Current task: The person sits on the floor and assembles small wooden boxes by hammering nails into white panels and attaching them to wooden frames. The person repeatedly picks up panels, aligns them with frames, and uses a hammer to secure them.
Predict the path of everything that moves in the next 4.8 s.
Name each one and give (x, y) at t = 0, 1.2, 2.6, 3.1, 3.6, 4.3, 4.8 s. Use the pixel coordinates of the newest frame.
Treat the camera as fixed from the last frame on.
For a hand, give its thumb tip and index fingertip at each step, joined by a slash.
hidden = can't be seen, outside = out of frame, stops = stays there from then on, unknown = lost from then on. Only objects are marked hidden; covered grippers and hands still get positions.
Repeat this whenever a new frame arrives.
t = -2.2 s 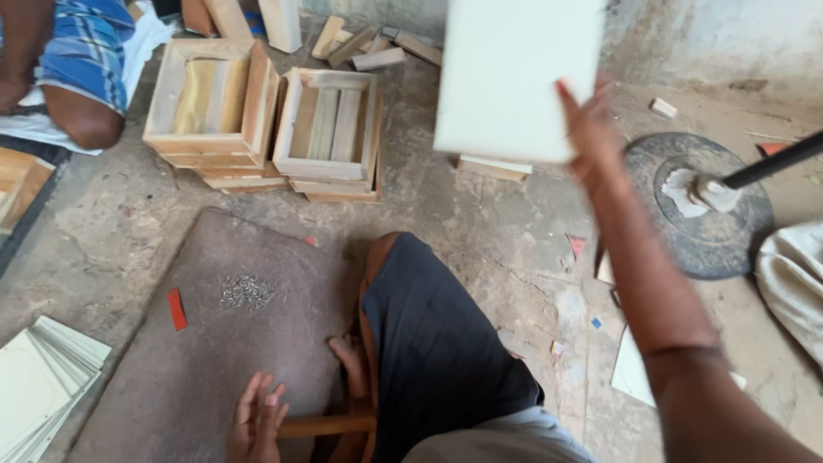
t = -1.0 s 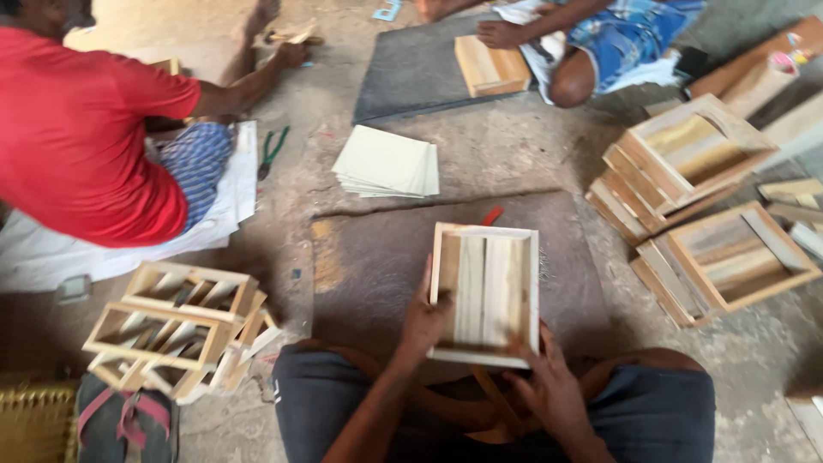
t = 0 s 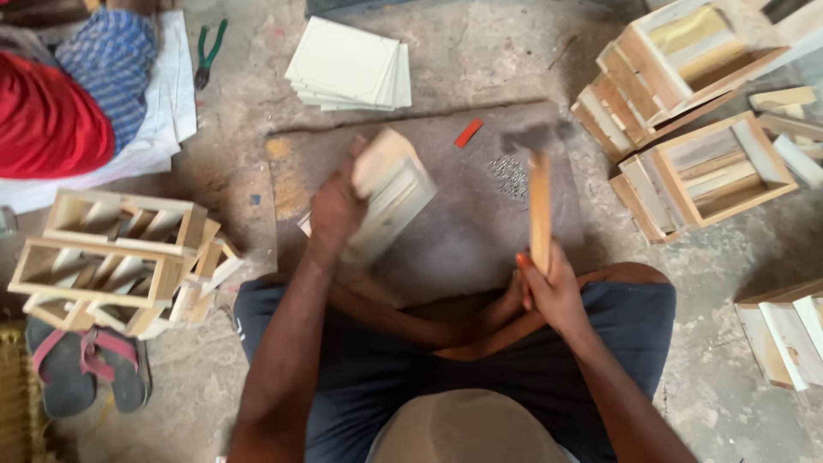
open wooden box frame: (375, 195) (415, 173) (389, 203) (390, 205) (387, 204) (362, 196) (376, 204)
white panel with printed border: (341, 60) (341, 60) (341, 60) (341, 60) (341, 60) (312, 35) (348, 28)
hammer with wooden handle: (540, 206) (533, 205) (488, 258) stops
left hand: (373, 192)/(359, 146) (379, 169)/(354, 141) (343, 210)/(325, 179) (353, 194)/(326, 172) (351, 191)/(325, 170) (341, 185)/(319, 166) (328, 178)/(312, 169)
right hand: (518, 256)/(522, 251) (520, 252)/(517, 247) (324, 14)/(341, 18) unknown

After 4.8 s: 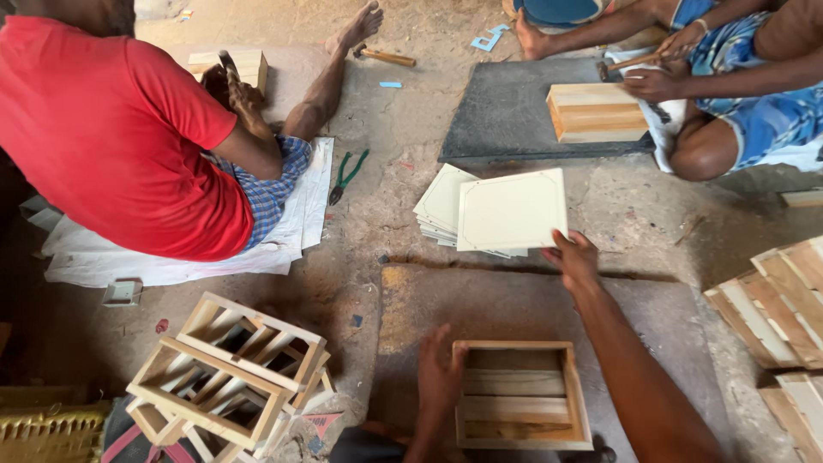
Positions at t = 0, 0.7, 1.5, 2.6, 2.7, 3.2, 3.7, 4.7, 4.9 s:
open wooden box frame: (519, 394) (512, 391) (513, 375) (522, 378) (515, 367) (498, 363) (519, 376) (516, 383) (518, 383)
white panel with printed border: (512, 210) (521, 391) (523, 378) (534, 379) (526, 368) (506, 362) (528, 375) (522, 382) (524, 383)
small metal nail: hidden hidden hidden hidden hidden (643, 372) (579, 346) (588, 434) (588, 436)
left hand: (462, 341)/(443, 324) (477, 414)/(462, 375) (461, 418)/(465, 398) (609, 418)/(597, 379) (649, 400)/(640, 374) (626, 372)/(621, 367) (566, 339)/(565, 334) (568, 433)/(571, 428) (573, 437)/(573, 433)
right hand: (554, 235)/(554, 235) (571, 441)/(588, 396) (578, 443)/(582, 412) (580, 432)/(584, 405) (574, 429)/(576, 404) (567, 416)/(566, 404) (579, 428)/(582, 398) (581, 440)/(580, 409) (584, 439)/(582, 409)

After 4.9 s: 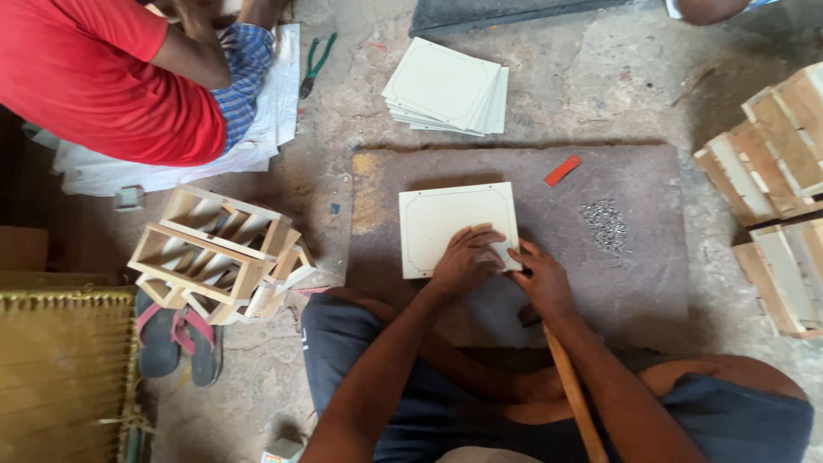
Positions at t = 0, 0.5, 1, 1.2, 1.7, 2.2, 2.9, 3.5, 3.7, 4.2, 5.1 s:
open wooden box frame: (459, 233) (457, 225) (460, 227) (459, 227) (455, 224) (461, 223) (460, 226) (471, 218) (471, 218) (471, 218) (470, 209)
white panel with printed border: (459, 230) (457, 221) (460, 225) (459, 226) (456, 223) (461, 221) (460, 223) (470, 216) (470, 216) (470, 216) (470, 207)
hammer with wooden handle: (567, 383) (562, 366) (565, 344) (567, 326) (541, 304) (546, 303) (545, 330) (538, 324) (539, 323) (538, 317) (509, 325)
small metal nail: hidden hidden hidden hidden hidden hidden hidden hidden (595, 245) (596, 250) (445, 260)
left hand: (497, 272)/(497, 268) (492, 263)/(497, 247) (501, 264)/(500, 258) (501, 267)/(500, 261) (499, 267)/(499, 261) (494, 272)/(515, 225) (416, 275)/(420, 251) (529, 252)/(529, 235) (591, 246)/(587, 248) (587, 253)/(587, 247) (443, 265)/(445, 259)
right hand: (508, 273)/(509, 249) (540, 357)/(556, 327) (556, 353)/(562, 355) (555, 347)/(560, 334) (540, 328)/(553, 307) (543, 329)/(553, 317) (536, 351)/(552, 357) (521, 354)/(542, 347) (525, 350)/(545, 342) (527, 346)/(541, 332) (510, 351)/(520, 355)

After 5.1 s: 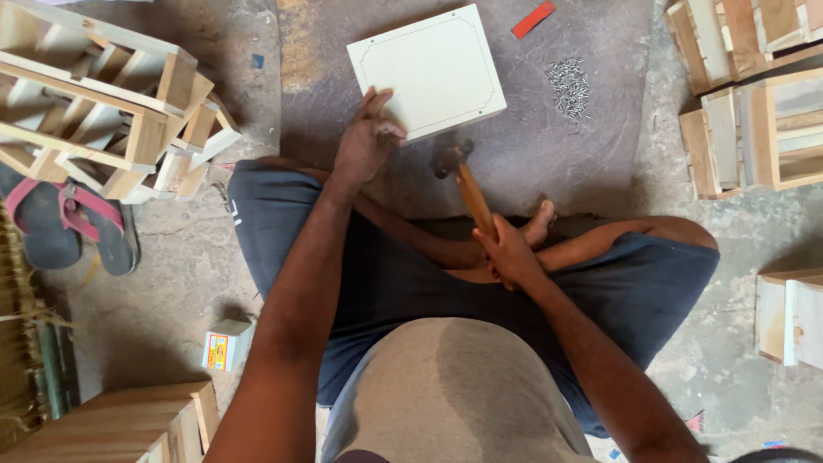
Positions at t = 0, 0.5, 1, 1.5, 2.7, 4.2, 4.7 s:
open wooden box frame: (427, 76) (431, 72) (432, 72) (423, 110) (395, 113) (406, 100) (442, 101)
white panel with printed border: (427, 73) (431, 69) (432, 69) (423, 107) (405, 137) (407, 95) (442, 97)
hammer with wooden handle: (475, 203) (451, 169) (607, 245) (487, 232) (499, 151) (510, 188) (501, 195)
left hand: (400, 144)/(402, 136) (402, 143)/(407, 135) (393, 146)/(394, 84) (409, 116)/(396, 86) (414, 139)/(385, 78) (357, 132)/(339, 134) (507, 102)/(506, 83)
right hand: (474, 230)/(482, 234) (462, 201)/(470, 189) (503, 223)/(508, 203) (480, 248)/(486, 248) (495, 192)/(506, 167) (494, 191)/(498, 201) (496, 204)/(508, 180)

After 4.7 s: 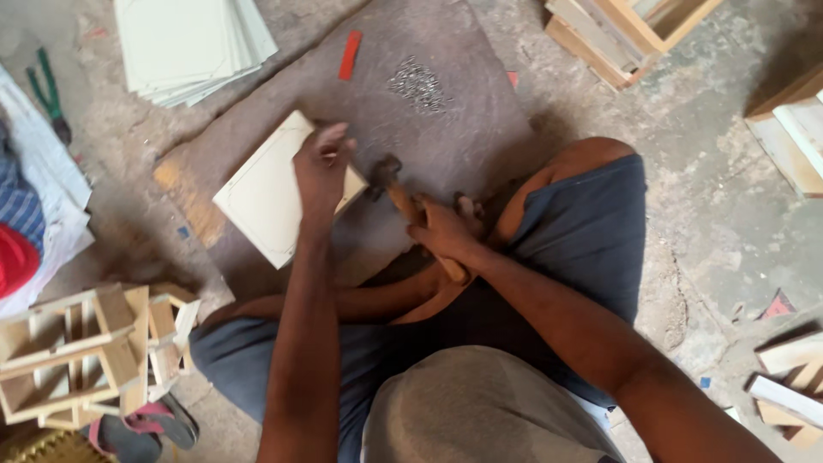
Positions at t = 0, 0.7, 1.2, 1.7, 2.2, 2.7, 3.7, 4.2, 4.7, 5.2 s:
open wooden box frame: (289, 190) (289, 190) (289, 190) (275, 175) (273, 177) (274, 173) (291, 166) (291, 166) (283, 156) (280, 153)
white panel with printed border: (288, 188) (288, 188) (288, 188) (274, 173) (273, 175) (274, 170) (289, 162) (289, 162) (282, 154) (278, 152)
hammer with wooden handle: (410, 212) (411, 213) (403, 199) (391, 189) (375, 198) (378, 166) (421, 242) (387, 245) (340, 245) (311, 236)
small metal nail: hidden (401, 114) (325, 177) (342, 178) (342, 178) (341, 174) hidden hidden hidden hidden
small metal nail: hidden hidden hidden hidden hidden hidden (409, 132) (289, 210) stops
left hand: (350, 142)/(340, 126) (401, 113)/(400, 108) (325, 175)/(320, 169) (342, 184)/(337, 179) (344, 187)/(335, 172) (344, 195)/(314, 142) (402, 143)/(403, 135) (287, 218)/(284, 212) (303, 219)/(298, 214) (299, 218)/(297, 212)
right hand: (407, 225)/(412, 193) (405, 226)/(410, 193) (407, 209)/(415, 219) (408, 207)/(418, 211) (405, 219)/(414, 205) (415, 206)/(424, 184) (437, 251)/(442, 255) (408, 244)/(415, 248) (379, 255)/(390, 245) (363, 247)/(368, 225)

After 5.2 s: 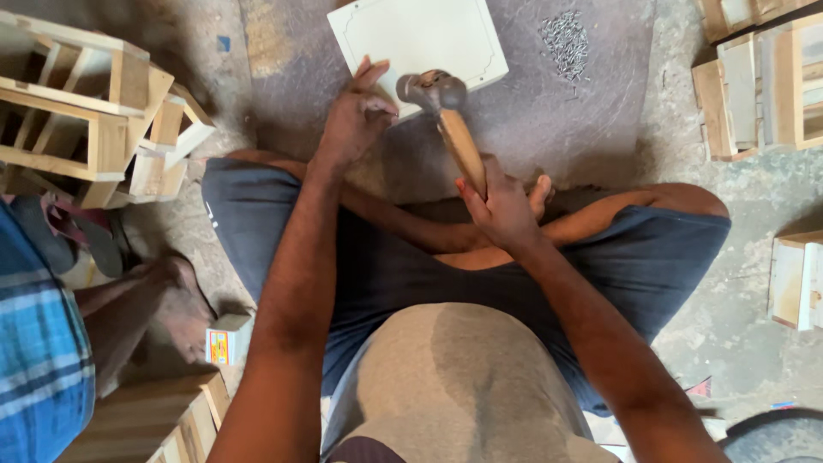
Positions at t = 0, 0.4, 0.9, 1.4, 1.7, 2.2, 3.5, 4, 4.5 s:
open wooden box frame: (418, 49) (418, 53) (414, 49) (464, 93) (467, 149) (617, 211) outside hidden hidden
white panel with printed border: (418, 46) (418, 51) (414, 46) (470, 100) (473, 151) (622, 209) outside hidden hidden
hammer with wooden handle: (460, 148) (458, 141) (468, 114) (481, 217) (527, 251) (527, 251) (527, 251) (527, 251) (488, 196)
open wooden box frame: (795, 87) (795, 87) (795, 87) (795, 87) (795, 87) (795, 87) (794, 67) (582, 122) (389, 104)
left hand: (392, 125)/(396, 117) (393, 128)/(397, 103) (391, 130)/(385, 62) (430, 89)/(406, 41) (459, 163)/(439, 102) (576, 192)/(568, 153) (394, 177)/(388, 157) (471, 154)/(454, 104) (410, 115)/(416, 36)
right hand: (463, 185)/(474, 167) (463, 179)/(472, 162) (473, 169)/(482, 162) (456, 209)/(460, 208) (513, 175)/(520, 152) (664, 273)/(702, 232) (762, 105)/(742, 131) (633, 183)/(664, 146) (494, 236)/(500, 216)

